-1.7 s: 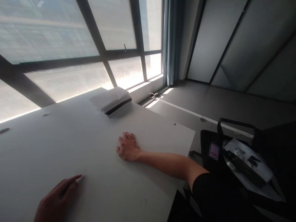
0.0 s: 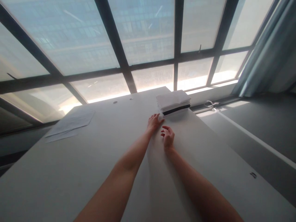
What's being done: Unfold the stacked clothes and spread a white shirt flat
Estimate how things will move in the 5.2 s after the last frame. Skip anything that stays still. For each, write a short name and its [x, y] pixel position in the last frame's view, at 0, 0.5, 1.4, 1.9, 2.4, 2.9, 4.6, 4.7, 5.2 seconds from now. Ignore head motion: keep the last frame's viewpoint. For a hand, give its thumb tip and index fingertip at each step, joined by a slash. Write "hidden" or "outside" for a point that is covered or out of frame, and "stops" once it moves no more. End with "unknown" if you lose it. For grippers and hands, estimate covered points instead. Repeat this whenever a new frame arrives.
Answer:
white garment: [173, 101] [173, 100] [163, 110] [116, 133] [116, 133] [113, 136] outside outside outside
dark navy garment: [177, 110] [175, 110] [164, 123] [116, 152] [114, 152] [111, 159] stops
left hand: [163, 119]/[160, 114] [164, 116]/[163, 116] [156, 126]/[153, 126] [109, 153]/[107, 153] [113, 159]/[115, 154] [138, 154]/[132, 136] outside outside [34, 194]/[27, 193]
right hand: [165, 129]/[162, 127] [165, 130]/[166, 126] [179, 126]/[184, 120] [168, 132]/[168, 127] [140, 140]/[143, 131] [149, 139]/[148, 135] [148, 143]/[148, 140] stops

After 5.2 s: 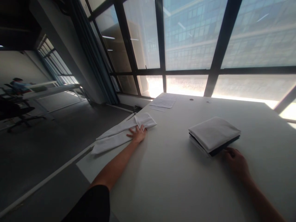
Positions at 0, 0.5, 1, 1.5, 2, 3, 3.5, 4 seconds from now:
white garment: [125, 133] [122, 134] [125, 132] [130, 132] stops
white garment: [215, 133] [215, 133] [215, 133] [215, 133] [215, 133] [218, 133] [208, 128] [171, 147]
left hand: [146, 129]/[142, 126] [147, 119]/[147, 113] [132, 139]/[131, 132] [144, 136]/[145, 137] [162, 132]/[160, 125] [212, 142]/[210, 145] [202, 147]/[198, 145] [147, 139]/[147, 142]
right hand: [225, 152]/[223, 148] [223, 151]/[221, 149] [223, 151]/[221, 150] [223, 152]/[222, 149] [224, 150]/[220, 148] [223, 142]/[216, 148] [202, 137]/[201, 147] [195, 145]/[199, 156]

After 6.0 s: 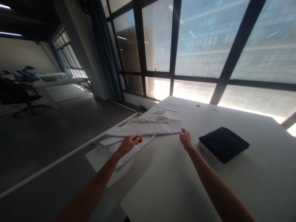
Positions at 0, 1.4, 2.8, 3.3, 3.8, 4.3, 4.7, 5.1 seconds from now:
white garment: [146, 127] [135, 131] stops
dark navy garment: [224, 144] [225, 142] [205, 139] [206, 138] [182, 117] [155, 123] stops
white garment: hidden hidden hidden hidden [222, 147] [222, 147] [226, 143] [230, 143]
left hand: [141, 138]/[142, 138] [193, 146]/[196, 145] [183, 137]/[180, 131] [189, 137]/[189, 135] [142, 101]/[148, 99] [123, 121]/[117, 117] [161, 130]/[164, 127] [204, 149]/[205, 139]
right hand: [181, 131]/[180, 128] [229, 148]/[239, 147] [219, 146]/[225, 142] [220, 143]/[216, 143] [237, 118]/[226, 112] [188, 129]/[187, 129] [206, 146]/[212, 139] [211, 148]/[208, 143]

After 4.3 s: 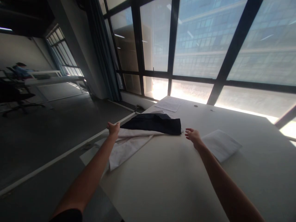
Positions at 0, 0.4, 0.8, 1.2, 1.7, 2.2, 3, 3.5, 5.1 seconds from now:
white garment: [221, 145] [222, 144] [225, 144] [224, 141] [211, 137] [211, 140] [184, 116] [138, 133] [130, 145]
left hand: [120, 121]/[114, 117] [159, 130]/[161, 127] [201, 149]/[202, 140] [214, 159]/[212, 144] [189, 132]/[191, 141] [196, 144]/[192, 134] [135, 106]/[139, 102] [148, 160]/[151, 157] [224, 169]/[220, 151]
right hand: [186, 130]/[184, 129] [203, 147]/[209, 139] [208, 148]/[205, 143] [222, 147]/[226, 142] [202, 152]/[206, 143] [216, 149]/[211, 148] [233, 118]/[225, 113] [165, 112]/[169, 108] [235, 153]/[229, 148]

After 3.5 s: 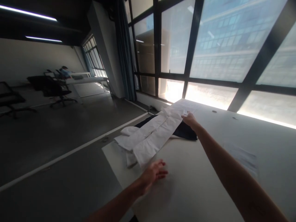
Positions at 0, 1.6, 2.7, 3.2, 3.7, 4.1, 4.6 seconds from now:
white garment: [155, 134] [147, 144] stops
white shirt: [241, 160] [244, 161] [223, 150] [213, 131] [159, 124] stops
left hand: [162, 162]/[165, 160] [253, 190]/[246, 167] [220, 156]/[215, 145] [192, 106]/[195, 107] [137, 114]/[134, 110] [194, 147]/[198, 143] [231, 165]/[232, 159]
right hand: [182, 115]/[185, 111] [268, 173]/[259, 166] [249, 172]/[242, 170] [276, 181]/[266, 179] [257, 178]/[250, 174] [248, 179]/[244, 172] [253, 180]/[257, 172]

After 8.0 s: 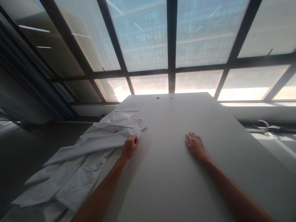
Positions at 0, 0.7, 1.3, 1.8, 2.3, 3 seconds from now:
white shirt: [99, 142] [136, 144] [141, 141] [151, 146] [172, 150] [168, 151]
left hand: [137, 139]/[139, 140] [182, 147]/[185, 144] [139, 153]/[146, 147] [168, 158]/[172, 150] [177, 132]/[181, 127] [137, 124]/[140, 122]
right hand: [187, 140]/[186, 134] [190, 138]/[187, 133] [189, 136]/[187, 132] [199, 133]/[197, 129] [185, 144]/[184, 136] [180, 146]/[182, 139]

